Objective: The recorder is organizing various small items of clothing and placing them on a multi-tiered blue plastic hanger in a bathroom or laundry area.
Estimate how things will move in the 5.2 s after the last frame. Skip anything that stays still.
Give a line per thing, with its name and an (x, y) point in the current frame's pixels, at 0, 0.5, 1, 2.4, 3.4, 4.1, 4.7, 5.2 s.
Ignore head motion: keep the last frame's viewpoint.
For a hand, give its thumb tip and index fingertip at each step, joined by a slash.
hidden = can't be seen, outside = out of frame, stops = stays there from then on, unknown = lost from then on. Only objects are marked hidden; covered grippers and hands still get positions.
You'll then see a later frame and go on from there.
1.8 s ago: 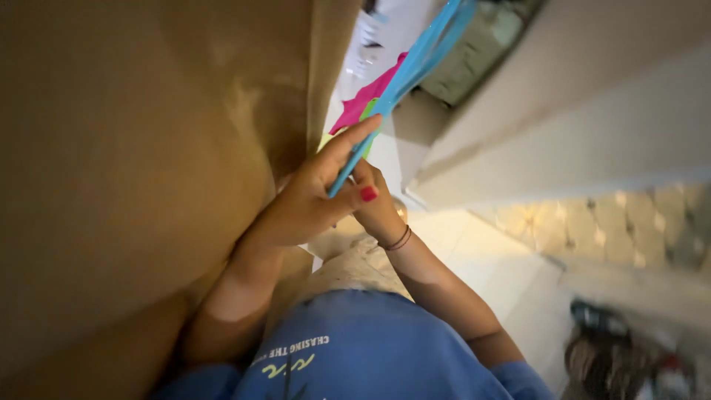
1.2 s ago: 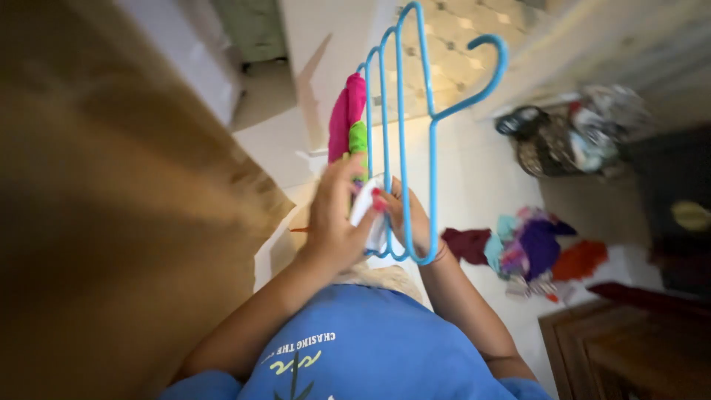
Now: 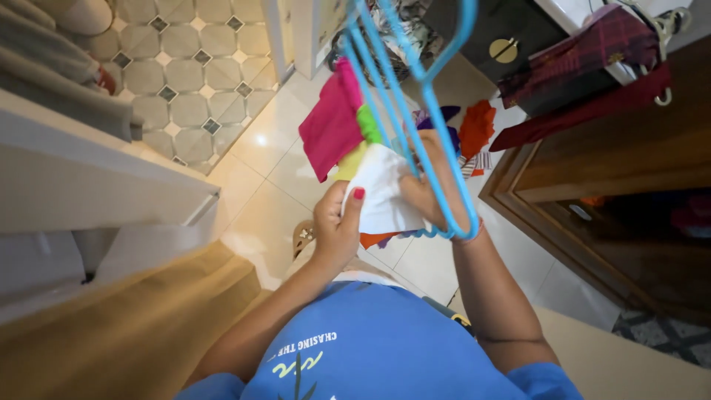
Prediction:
blue multi-tiered hanger with colorful cloths: (398, 117) (447, 116) (472, 132) (553, 186) (665, 222) (663, 200) (696, 216) (706, 182)
white cloth: (383, 191) (418, 160) (443, 159) (498, 192) (572, 270) (569, 263) (533, 237) (512, 205)
left hand: (359, 190)/(365, 195) (408, 171)/(398, 146) (433, 182)/(442, 169) (447, 266)/(486, 208) (572, 238)/(554, 250) (576, 228)/(562, 239) (617, 252)/(619, 223) (620, 239)/(625, 215)
right hand: (406, 178)/(404, 150) (439, 175)/(434, 141) (458, 189)/(458, 156) (509, 195)/(517, 179) (592, 282)/(591, 268) (573, 283)/(556, 256) (553, 247)/(541, 227) (500, 257)/(488, 251)

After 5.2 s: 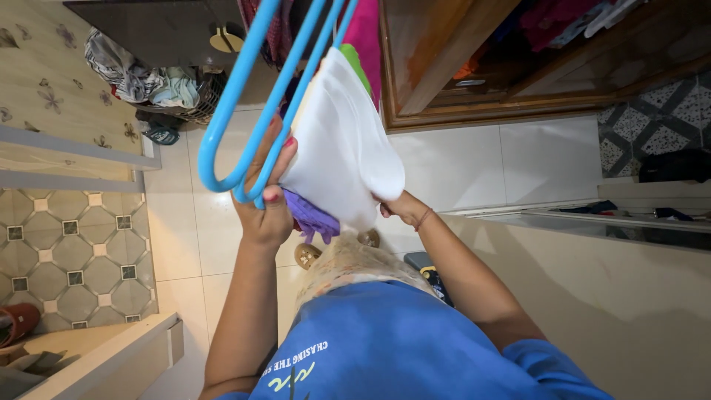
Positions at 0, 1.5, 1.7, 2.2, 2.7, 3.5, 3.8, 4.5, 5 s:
blue multi-tiered hanger with colorful cloths: (287, 72) (282, 132) (255, 185) (245, 181) (180, 178) (206, 194) (206, 215) (204, 189) (143, 168)
white cloth: (339, 144) (312, 215) (301, 186) (278, 199) (250, 169) (248, 177) (267, 189) (242, 176) (201, 170)
long dark purple cloth: (310, 107) (310, 107) (310, 107) (310, 107) (310, 107) (310, 107) (321, 107) (295, 112) (286, 75)
left hand: (275, 190)/(295, 144) (241, 297)/(245, 215) (208, 284)/(246, 218) (253, 247)/(244, 205) (199, 225)/(193, 197) (225, 224)/(221, 212) (222, 240)/(235, 237) (223, 219)/(219, 204) (162, 213)/(167, 184)
right hand: (371, 190)/(364, 192) (276, 205)/(272, 180) (264, 237)/(259, 218) (260, 229)/(248, 209) (321, 185)/(322, 177) (332, 163)/(334, 146) (339, 147)/(340, 133) (330, 161)/(323, 158) (294, 73)/(289, 55)

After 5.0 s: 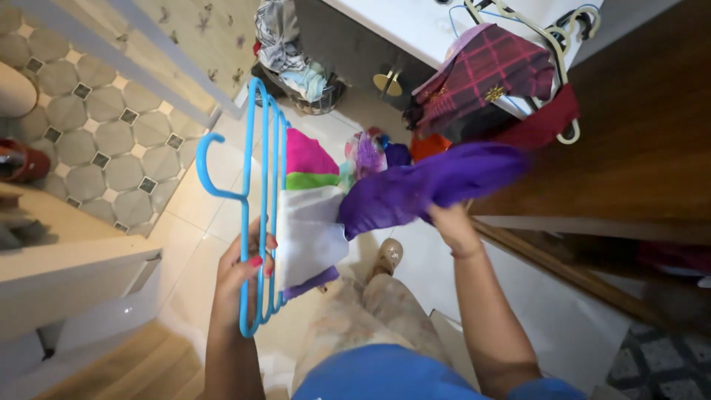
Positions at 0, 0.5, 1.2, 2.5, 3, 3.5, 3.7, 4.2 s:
blue multi-tiered hanger with colorful cloths: (263, 202) (268, 221) (155, 224) (309, 245) (335, 236) (308, 224) (289, 219) (269, 217)
white cloth: (310, 236) (306, 243) (241, 271) (327, 297) (342, 297) (331, 281) (318, 272) (309, 267)
long dark purple cloth: (428, 187) (363, 234) (371, 226) (336, 203) (355, 198) (413, 189) (449, 181) (325, 186)
left hand: (258, 265)/(269, 222) (278, 287)/(285, 234) (175, 271)/(183, 231) (279, 330)/(313, 263) (310, 319)/(336, 258) (296, 288)/(315, 241) (277, 284)/(298, 237) (250, 305)/(276, 239)
right hand: (438, 195)/(440, 171) (304, 283)/(300, 273) (559, 205)/(552, 197) (343, 191)/(349, 173) (345, 203)/(339, 189) (570, 200)/(570, 198) (698, 230)/(689, 220) (411, 202)/(422, 184)

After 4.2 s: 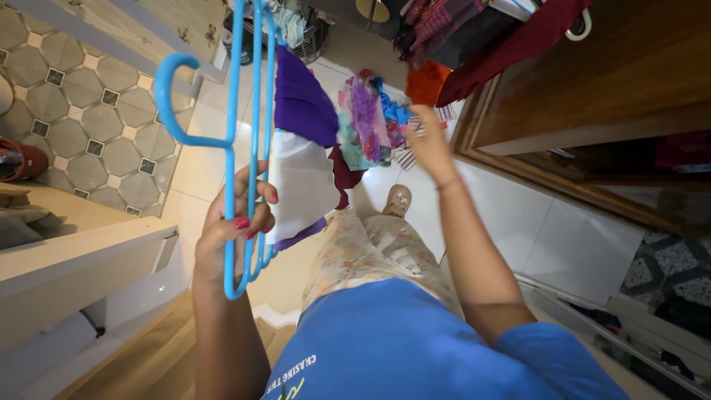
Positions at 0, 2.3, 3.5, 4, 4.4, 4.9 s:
blue multi-tiered hanger with colorful cloths: (250, 139) hidden (256, 83) (245, 87) (240, 81) (268, 92)
white cloth: (300, 187) hidden (285, 170) (275, 177) (275, 155) (274, 183)
long dark purple cloth: (302, 100) hidden (277, 32) (272, 70) (274, 71) (293, 74)
maroon cloth: (344, 178) (345, 171) (247, 125) (306, 144) (341, 138) (283, 154)
right hand: (405, 129)/(414, 107) (378, 179)/(377, 179) (288, 82)/(282, 86) (382, 138)/(366, 123) (378, 124)/(351, 115) (302, 132)/(292, 120)

